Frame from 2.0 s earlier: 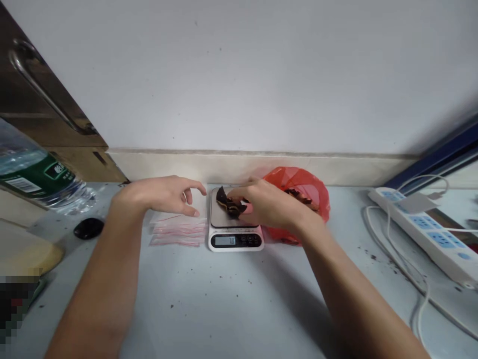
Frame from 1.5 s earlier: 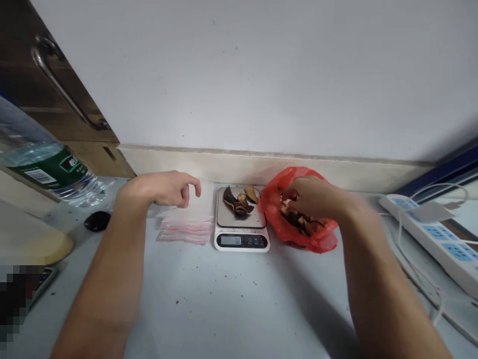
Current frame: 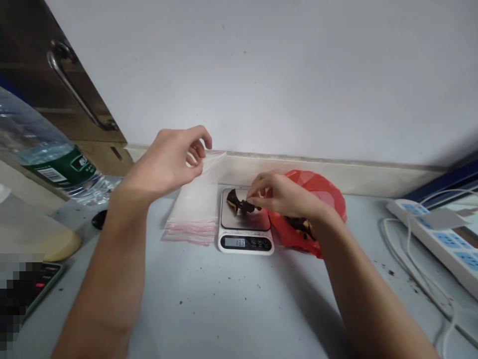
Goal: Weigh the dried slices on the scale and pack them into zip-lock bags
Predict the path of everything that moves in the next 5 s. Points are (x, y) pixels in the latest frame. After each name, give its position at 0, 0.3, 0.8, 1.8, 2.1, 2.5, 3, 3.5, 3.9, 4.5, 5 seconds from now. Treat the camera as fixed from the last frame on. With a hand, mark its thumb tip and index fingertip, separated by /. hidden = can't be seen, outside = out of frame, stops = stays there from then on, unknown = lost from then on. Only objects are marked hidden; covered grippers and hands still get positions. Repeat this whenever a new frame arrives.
clear zip-lock bag: (200, 183) (201, 185) (202, 185) (202, 186) (202, 187) (202, 185) (200, 188) (216, 180) (227, 177) (217, 177) (213, 179)
left hand: (204, 162)/(210, 154) (205, 163)/(211, 155) (207, 164)/(211, 156) (208, 163)/(213, 157) (209, 164)/(212, 158) (206, 163)/(212, 158) (207, 165)/(212, 159) (236, 166)/(233, 149) (234, 197)/(237, 158) (222, 193)/(225, 164) (217, 195)/(222, 166)
right hand: (250, 201)/(248, 207) (248, 194)/(256, 203) (251, 191)/(257, 200) (296, 204)/(300, 206) unknown

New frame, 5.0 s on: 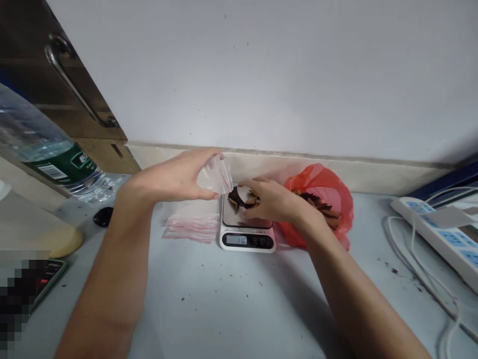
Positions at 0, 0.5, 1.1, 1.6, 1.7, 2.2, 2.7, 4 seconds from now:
clear zip-lock bag: (215, 176) (211, 175) (220, 186) (229, 193) (229, 190) (218, 183) (213, 186) (217, 191)
portion of dried brown slices: (242, 200) (243, 202) (251, 202) (256, 184) (253, 182) (228, 177) (239, 191) (241, 189)
left hand: (219, 192)/(224, 163) (217, 192)/(220, 162) (221, 204)/(225, 180) (234, 216)/(235, 192) (236, 213)/(235, 183) (232, 202)/(229, 175) (216, 203)/(219, 177) (221, 205)/(227, 187)
right hand: (245, 212)/(236, 189) (255, 214)/(241, 197) (257, 209)/(254, 206) (246, 196)/(243, 188) (239, 196)/(230, 175) (239, 183)/(236, 163) (244, 202)/(235, 196) (254, 188)/(242, 185)

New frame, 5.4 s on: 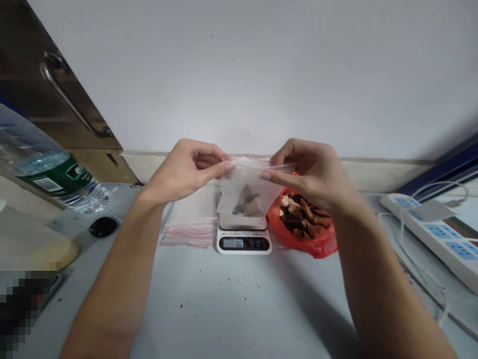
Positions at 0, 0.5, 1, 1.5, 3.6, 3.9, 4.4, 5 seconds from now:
clear zip-lock bag: (247, 189) (249, 202) (253, 193) (299, 198) (364, 228) stops
portion of dried brown slices: (247, 202) (246, 211) (247, 203) (294, 207) hidden (354, 214) stops
portion of dried brown slices: hidden hidden hidden hidden hidden (310, 199) (256, 192) (239, 206)
left hand: (241, 164)/(232, 171) (248, 176)/(252, 186) (234, 168)/(237, 177) (306, 167)/(304, 183) (256, 187)/(259, 192) (246, 183)/(250, 186) (215, 205)/(220, 189) (203, 217)/(206, 202)
right hand: (254, 174)/(277, 175) (253, 180)/(250, 185) (284, 174)/(283, 180) (289, 211)/(272, 203) unknown

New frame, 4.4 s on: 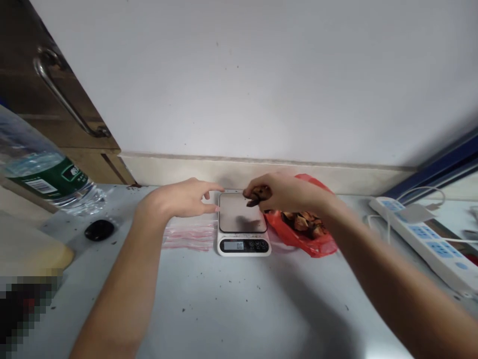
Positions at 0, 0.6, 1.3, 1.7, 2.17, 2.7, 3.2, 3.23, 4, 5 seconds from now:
clear zip-lock bag: (190, 223) (190, 223) (198, 208) (223, 194) (206, 190) (208, 191) stops
portion of dried brown slices: (258, 195) (240, 209) (245, 207) stops
left hand: (217, 208)/(221, 192) (205, 220)/(206, 204) (211, 186)/(210, 176) (240, 221)/(242, 154) (220, 209)/(215, 171) (221, 211)/(217, 176) (222, 210)/(218, 177) stops
right hand: (266, 205)/(245, 201) (250, 211)/(238, 207) (227, 198)/(215, 191) (225, 187)/(239, 187) (264, 215)/(261, 210) (263, 206)/(253, 207) (254, 217)/(244, 206) (254, 216)/(243, 205) (257, 211)/(244, 209) (249, 223)/(245, 221)

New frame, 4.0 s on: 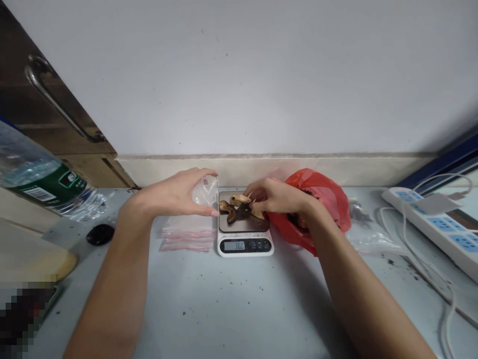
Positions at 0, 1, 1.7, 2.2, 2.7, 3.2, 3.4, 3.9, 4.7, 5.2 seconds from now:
portion of dried brown slices: (239, 208) (239, 208) (239, 208) (239, 208) (239, 208) (239, 208) (239, 208) (239, 208) (239, 208) (229, 206)
dried slice with dark skin: (257, 211) hidden (258, 213) (258, 213) (258, 213) (256, 205) (268, 188) (274, 186) (246, 199) hidden
left hand: (218, 211)/(214, 176) (218, 213)/(216, 178) (219, 216)/(217, 181) (216, 214)/(213, 182) (214, 212)/(209, 184) (213, 211)/(209, 181) (213, 212)/(209, 181) (212, 213)/(209, 183) (215, 214)/(211, 188) (214, 215)/(211, 188)
right hand: (256, 209)/(243, 208) (249, 222)/(244, 220) (275, 192)/(272, 194) (300, 197)/(297, 195) (264, 213)/(256, 204) (268, 209)/(256, 206) (275, 196)/(260, 193) (284, 191)/(266, 189) (256, 199)/(242, 200) (224, 213)/(232, 195)

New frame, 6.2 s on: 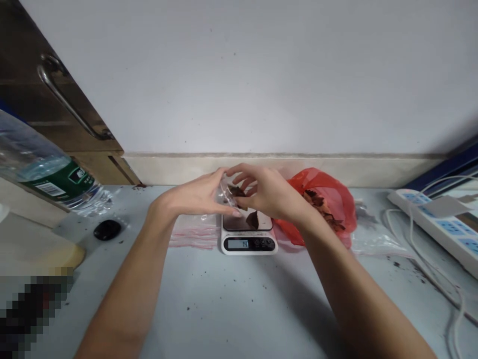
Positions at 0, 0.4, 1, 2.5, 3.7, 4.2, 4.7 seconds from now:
clear zip-lock bag: (226, 192) (222, 188) (224, 191) (256, 202) (244, 192) (285, 206) (380, 238)
portion of dried brown slices: (240, 195) (256, 212) (241, 185) (260, 223) (238, 208) (280, 218) (388, 248)
left hand: (243, 214)/(236, 178) (238, 208)/(229, 170) (241, 211)/(233, 170) (239, 171)/(235, 164) (226, 159)/(224, 169) (303, 168)/(294, 172) (324, 212)/(321, 213)
right hand: (237, 200)/(223, 182) (248, 188)/(247, 184) (244, 185)/(250, 178) (251, 176)/(265, 174) (273, 173)/(281, 181) (288, 198)/(285, 206) (371, 245)/(354, 215)

